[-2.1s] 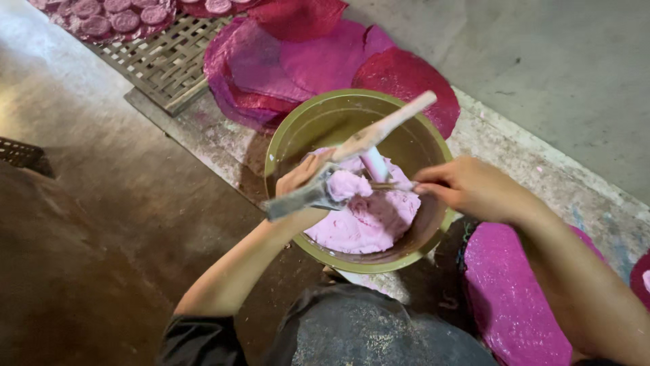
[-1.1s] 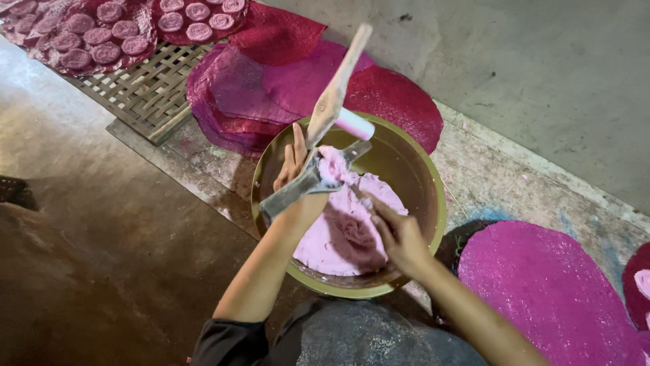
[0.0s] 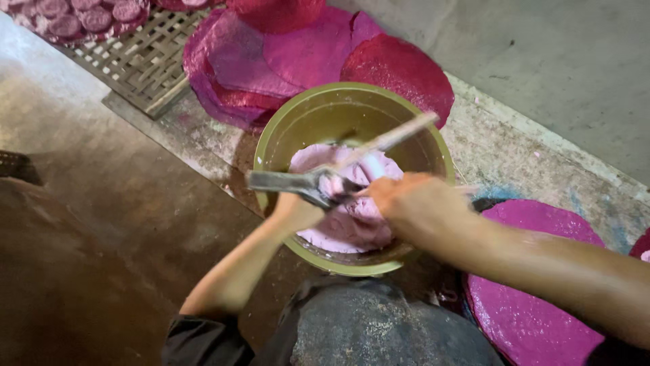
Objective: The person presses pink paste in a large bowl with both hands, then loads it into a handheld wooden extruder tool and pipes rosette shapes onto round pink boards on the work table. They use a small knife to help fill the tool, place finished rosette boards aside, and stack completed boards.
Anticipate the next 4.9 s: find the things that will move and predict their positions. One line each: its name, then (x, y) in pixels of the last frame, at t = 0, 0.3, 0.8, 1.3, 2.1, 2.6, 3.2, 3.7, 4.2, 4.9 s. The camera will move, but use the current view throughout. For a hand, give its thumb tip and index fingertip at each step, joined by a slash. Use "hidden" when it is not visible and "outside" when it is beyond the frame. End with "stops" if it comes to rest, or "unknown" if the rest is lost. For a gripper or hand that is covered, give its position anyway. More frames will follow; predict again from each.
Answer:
wooden extruder press with copper nozzle: (330, 181) (331, 173) (272, 119) (445, 266) (590, 327) (553, 299) (577, 302) (591, 305) (594, 303) (598, 309)
small knife: (368, 190) (357, 183) (351, 180) stops
left hand: (336, 196)/(332, 180) (332, 190)/(335, 159) (288, 170)/(287, 145) (443, 286)/(452, 253) (579, 273)/outside (497, 195)/(512, 213) (504, 187)/(531, 209) (514, 185)/(545, 209) (512, 177)/(545, 203) (520, 185)/(555, 212)
right hand: (391, 208)/(390, 201) (383, 203)/(385, 192) (370, 180)/(369, 116) (555, 308)/(605, 263) outside (594, 339)/outside (620, 345)/outside (640, 351)/outside (638, 344)/outside (641, 346)/outside

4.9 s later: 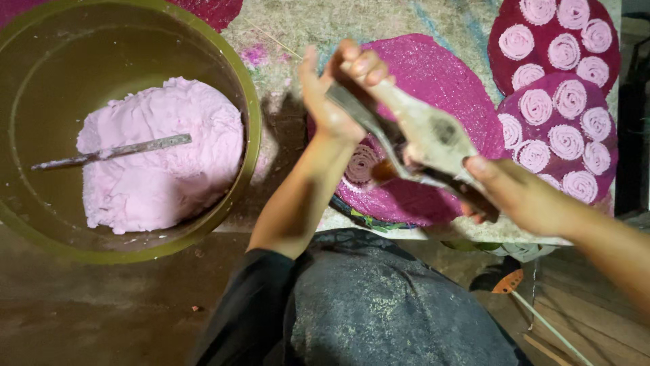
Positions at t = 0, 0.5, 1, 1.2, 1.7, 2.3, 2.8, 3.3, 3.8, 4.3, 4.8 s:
wooden extruder press with copper nozzle: (425, 144) (460, 148) (476, 123) (491, 144) (532, 165) (552, 157) (492, 141) (391, 153) (369, 123) (385, 102) (388, 98)
left hand: (303, 46)/(347, 61) (387, 136)/(406, 119) (392, 126)/(389, 123) (379, 124)/(376, 122) (361, 138)/(359, 127) (212, 147)/(194, 120) (323, 118)/(316, 84) (276, 82)/(334, 68) (265, 63)/(292, 79) (263, 32)/(299, 47) (267, 19)/(305, 38)
right hand: (471, 158)/(467, 209) (514, 180)/(484, 204) (519, 163)/(473, 181) (529, 192)/(471, 174) (551, 220)/(497, 188) (572, 213)/(519, 201) (539, 187)/(465, 182) (436, 160)/(421, 196) (403, 136)/(407, 154) (423, 118)/(433, 144) (429, 113)/(437, 145)

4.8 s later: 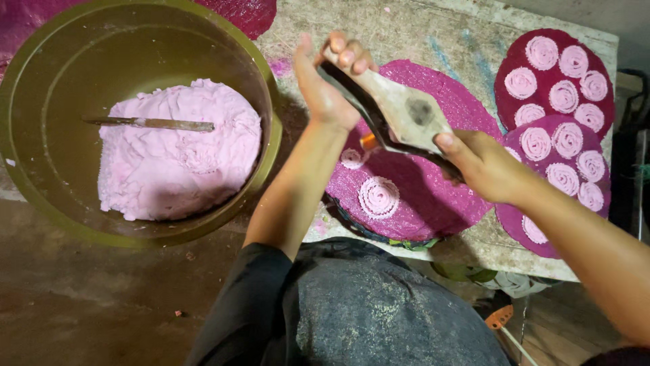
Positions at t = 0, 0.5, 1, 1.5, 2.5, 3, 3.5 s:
wooden extruder press with copper nozzle: (404, 117) (410, 114) (412, 126) (384, 136) (433, 114) (455, 146) (487, 159)
left hand: (302, 34)/(335, 55) (307, 32)/(339, 51) (317, 48)/(344, 65) (291, 55)/(316, 75) (387, 141)/(389, 124) (357, 128)/(360, 125) (338, 142)/(354, 128)
right hand: (441, 135)/(445, 167) (444, 134)/(449, 169) (451, 142)/(456, 180) (419, 153)/(426, 186) (463, 141)/(451, 167) (482, 181)/(449, 188) (509, 200)/(466, 189)

